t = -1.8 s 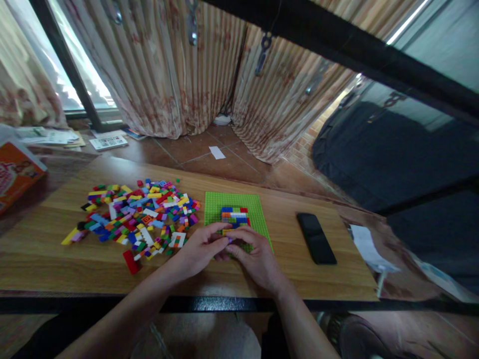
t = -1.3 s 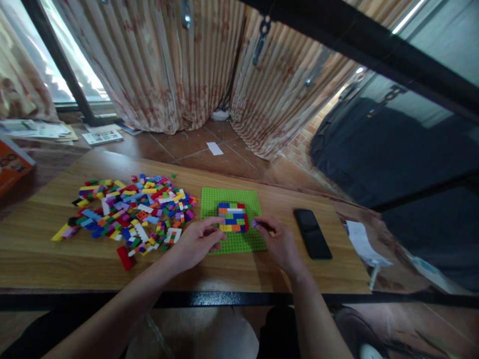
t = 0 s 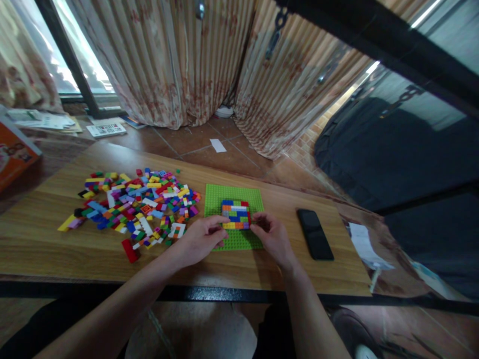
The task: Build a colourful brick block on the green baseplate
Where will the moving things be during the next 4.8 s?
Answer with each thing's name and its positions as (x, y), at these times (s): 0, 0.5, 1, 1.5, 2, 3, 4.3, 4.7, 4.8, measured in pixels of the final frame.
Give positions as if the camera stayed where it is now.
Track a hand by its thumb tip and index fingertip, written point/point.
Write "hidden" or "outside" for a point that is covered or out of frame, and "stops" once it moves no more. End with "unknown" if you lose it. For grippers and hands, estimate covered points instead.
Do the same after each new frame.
right hand: (251, 225)/(252, 219) (249, 227)/(250, 219) (248, 226)/(248, 218) (246, 223)/(247, 219) (246, 223)/(247, 219) (246, 225)/(247, 218) (239, 222)/(246, 217) stops

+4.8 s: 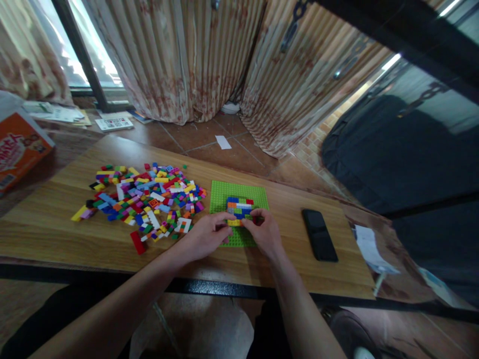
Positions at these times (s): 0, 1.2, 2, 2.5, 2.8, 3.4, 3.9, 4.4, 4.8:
green baseplate with brick block: (239, 212) (252, 215) (246, 230) (252, 232) (266, 246) (256, 238) (257, 238) (264, 241) (264, 241)
left hand: (233, 229)/(239, 221) (228, 218)/(228, 213) (221, 212)/(222, 203) (243, 220)/(245, 203) (295, 206)/(287, 182) (277, 217)/(266, 196) (275, 220)/(263, 200) (272, 217)/(261, 198) (256, 216)/(260, 204)
right hand: (243, 219)/(249, 215) (257, 229)/(268, 198) (249, 240)/(262, 199) (290, 205)/(285, 202) (299, 210)/(291, 205) (304, 214)/(294, 208) (301, 214)/(292, 209) (290, 216)/(283, 210) (267, 220)/(259, 215)

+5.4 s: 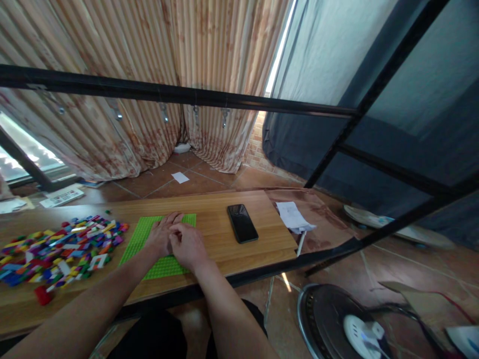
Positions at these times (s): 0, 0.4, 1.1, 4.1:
left hand: (179, 233)/(184, 216) (186, 229)/(182, 216) (179, 232)/(183, 217) outside/(10, 240)
right hand: (171, 237)/(167, 233) (173, 247)/(166, 240) (178, 235)/(174, 233) (193, 237)/(194, 237)

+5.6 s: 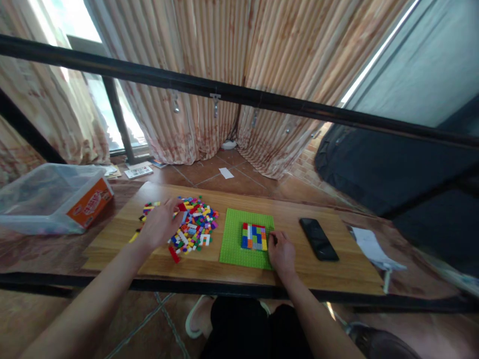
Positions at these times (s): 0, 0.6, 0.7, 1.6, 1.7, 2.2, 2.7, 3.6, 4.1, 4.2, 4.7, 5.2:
short red brick: hidden (232, 240) (234, 239) (246, 221) stops

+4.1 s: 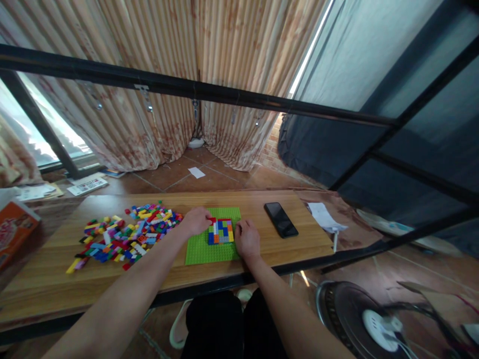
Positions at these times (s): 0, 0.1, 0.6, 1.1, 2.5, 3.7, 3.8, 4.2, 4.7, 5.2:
long red brick: (127, 266) (127, 266) (127, 266) (127, 266) (127, 266) (146, 262) (149, 258) stops
left hand: (210, 222)/(213, 223) (210, 222)/(213, 223) (210, 223)/(213, 224) (218, 220)/(216, 215) (215, 221)/(211, 219) (142, 268)/(145, 264) (143, 264)/(149, 255) (95, 264)/(98, 249) (78, 264)/(87, 256) (105, 248)/(109, 242)

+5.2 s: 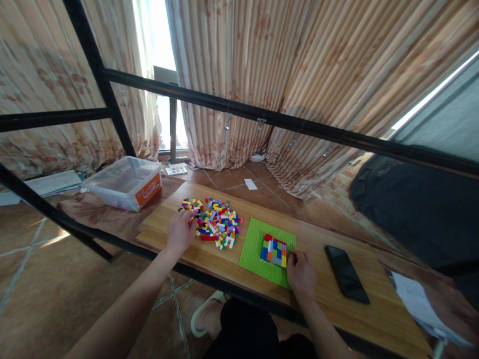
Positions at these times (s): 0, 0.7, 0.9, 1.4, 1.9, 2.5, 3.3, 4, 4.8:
long yellow brick: (173, 224) (173, 224) (173, 224) (173, 224) (173, 224) (173, 224) (174, 224) (195, 238) hidden
left hand: (194, 219)/(196, 216) (221, 213)/(220, 213) (221, 212)/(219, 212) (221, 209)/(220, 208) (236, 211)/(233, 210) (223, 226)/(225, 221) (176, 225)/(175, 222) (196, 235)/(200, 229) (209, 213)/(210, 208)

